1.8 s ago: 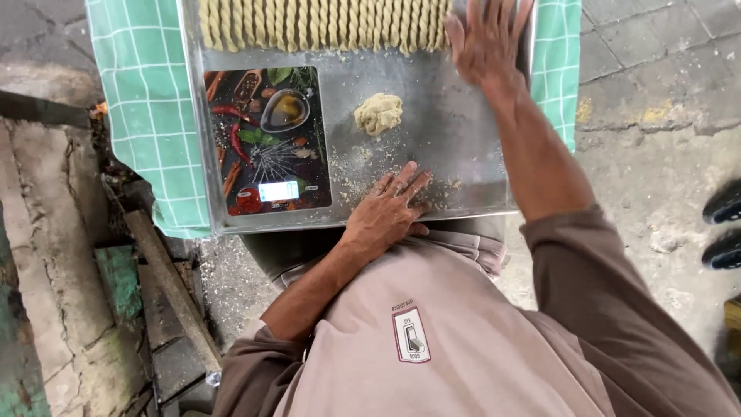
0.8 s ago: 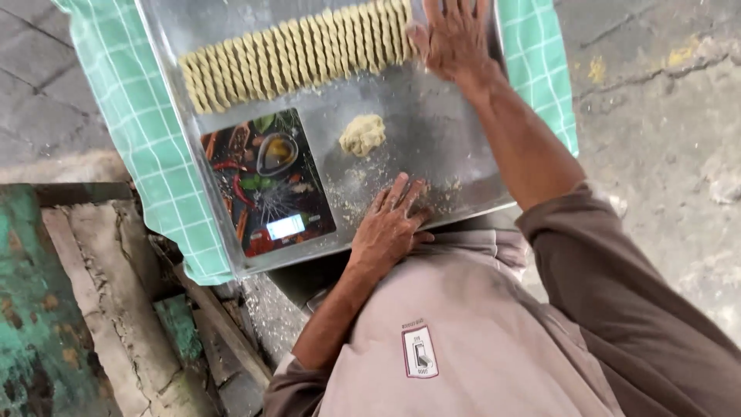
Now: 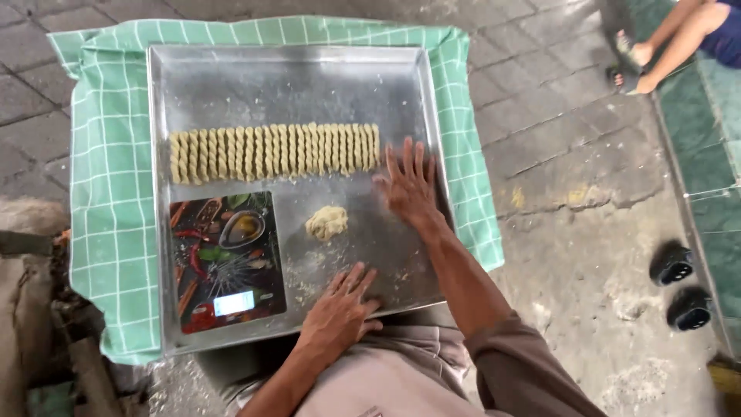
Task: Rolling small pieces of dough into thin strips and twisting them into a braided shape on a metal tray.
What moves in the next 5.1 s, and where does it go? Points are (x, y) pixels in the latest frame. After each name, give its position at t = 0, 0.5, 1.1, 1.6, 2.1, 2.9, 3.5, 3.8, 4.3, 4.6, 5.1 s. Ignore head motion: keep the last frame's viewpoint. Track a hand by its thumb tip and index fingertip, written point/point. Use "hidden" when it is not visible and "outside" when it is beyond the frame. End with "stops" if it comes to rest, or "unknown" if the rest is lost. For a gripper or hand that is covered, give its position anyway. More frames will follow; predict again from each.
thin dough strip: hidden hidden hidden hidden hidden (400, 212) (392, 215) (389, 215) (384, 215) (389, 220) (389, 219)
left hand: (378, 327)/(376, 306) (375, 328)/(373, 303) (376, 327)/(375, 295) (376, 326)/(375, 297) (374, 326)/(372, 298) (374, 327)/(374, 296) (378, 228)/(376, 224) (376, 252)/(384, 220) (374, 250)/(379, 221) (369, 272)/(372, 247) (380, 305)/(371, 278)
right hand: (374, 177)/(389, 145) (372, 269)/(381, 230) (373, 169)/(390, 132) (365, 246)/(371, 207) (370, 266)/(377, 227) (380, 252)/(389, 220) (403, 213)/(403, 214) (389, 243)/(389, 213) (384, 248)/(392, 215) (373, 256)/(383, 221) (364, 254)/(375, 214)

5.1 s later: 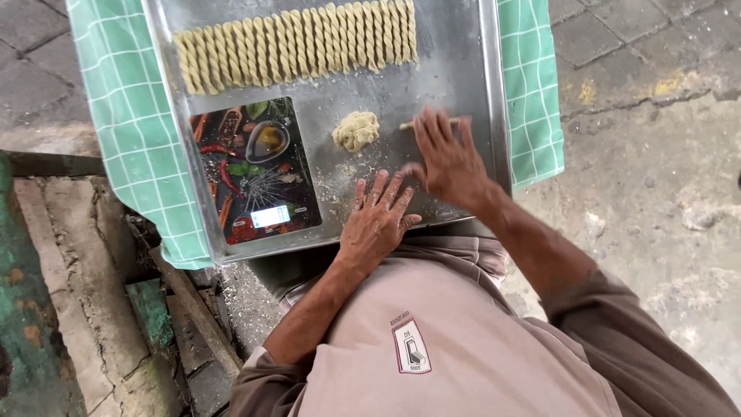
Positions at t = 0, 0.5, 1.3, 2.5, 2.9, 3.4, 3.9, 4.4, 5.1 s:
thin dough strip: (431, 122) hidden hidden (432, 123) (432, 77) (429, 108) (432, 107) (435, 120) (436, 124)
right hand: (403, 164)/(415, 116) (403, 109)/(418, 55) (408, 86)/(426, 33) (412, 154)/(430, 102) (414, 103)/(433, 52) (455, 114)/(445, 96) (393, 159)/(400, 112) (400, 178)/(406, 132) (394, 182)/(400, 134)

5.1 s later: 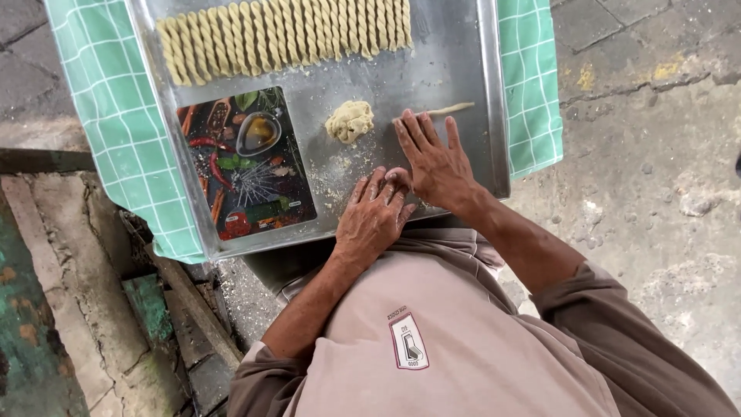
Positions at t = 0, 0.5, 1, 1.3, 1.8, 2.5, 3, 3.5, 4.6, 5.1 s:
thin dough strip: (434, 112) (434, 104) (431, 96) (432, 102) (432, 93) (436, 107) (434, 92) (435, 101) (429, 101) (428, 87)
right hand: (392, 173)/(397, 123) (383, 158)/(389, 108) (384, 137)/(401, 85) (406, 157)/(426, 111) (404, 139)/(424, 87) (412, 155)/(439, 107) (415, 138)/(441, 84) (475, 96)/(473, 94) (380, 116)/(381, 105) (416, 112)/(436, 61)

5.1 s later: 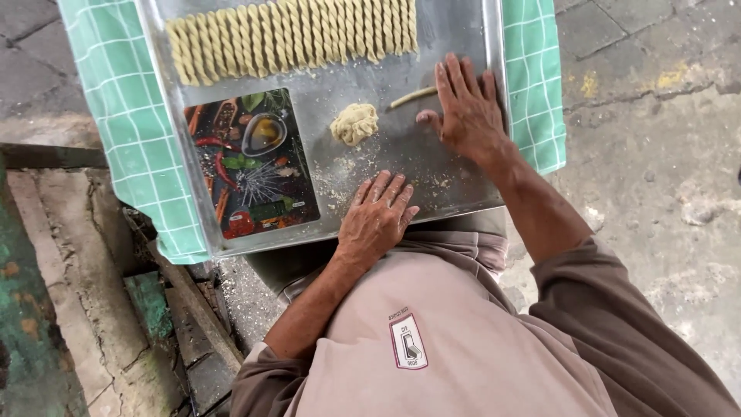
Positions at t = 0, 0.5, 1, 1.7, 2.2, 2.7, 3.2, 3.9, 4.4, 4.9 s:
thin dough strip: (432, 90) (436, 107) (435, 111) (434, 117) (433, 108) (430, 98) (433, 110) (433, 107) (437, 117) (440, 115)
right hand: (419, 114)/(440, 65) (420, 150)/(442, 100) (418, 160)/(444, 110) (409, 168)/(428, 121) (397, 153)/(415, 101) (377, 140)/(392, 90) (387, 160)/(389, 112) (409, 144)/(429, 89) (414, 167)/(433, 114) (423, 159)/(451, 114)

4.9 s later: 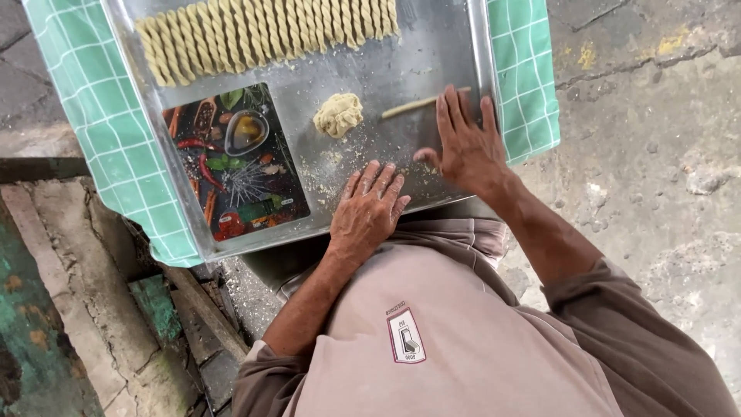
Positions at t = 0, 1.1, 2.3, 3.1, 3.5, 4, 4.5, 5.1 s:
thin dough strip: (426, 102) (421, 87) (420, 89) (421, 94) (426, 96) (414, 92) (418, 97) (415, 91)
left hand: (408, 199)/(400, 178) (406, 200)/(399, 177) (406, 199)/(399, 179) (406, 198)/(399, 174) (376, 132)/(382, 121) (409, 180)/(398, 164) (412, 213)/(406, 192) (412, 217)/(402, 194)
right hand: (412, 149)/(439, 100) (386, 131)/(406, 74) (358, 138)/(369, 86) (401, 143)/(417, 90) (454, 81)/(447, 89) (409, 126)/(432, 80) (407, 149)/(431, 93) (399, 144)/(422, 92)

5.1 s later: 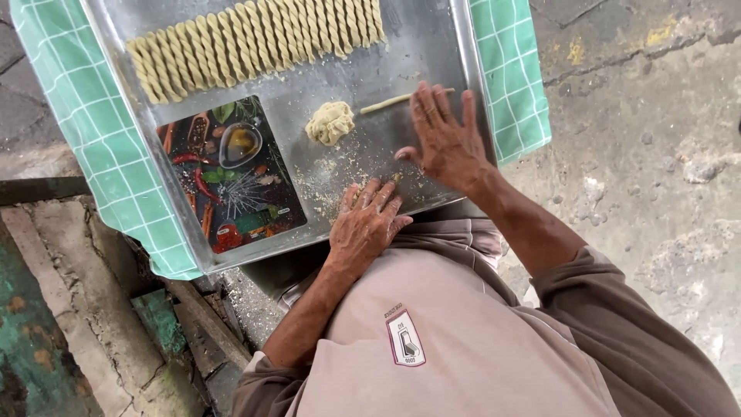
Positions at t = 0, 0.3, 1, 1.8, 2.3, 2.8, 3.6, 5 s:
thin dough strip: (406, 97) (402, 82) (404, 90) (406, 106) (405, 106) (405, 101) (397, 102) (404, 102)
right hand: (393, 150)/(413, 98) (377, 118)/(393, 61) (365, 143)/(382, 77) (362, 174)/(373, 116) (381, 155)/(400, 101) (448, 106)/(448, 100) (355, 129)/(354, 121) (369, 154)/(375, 100)

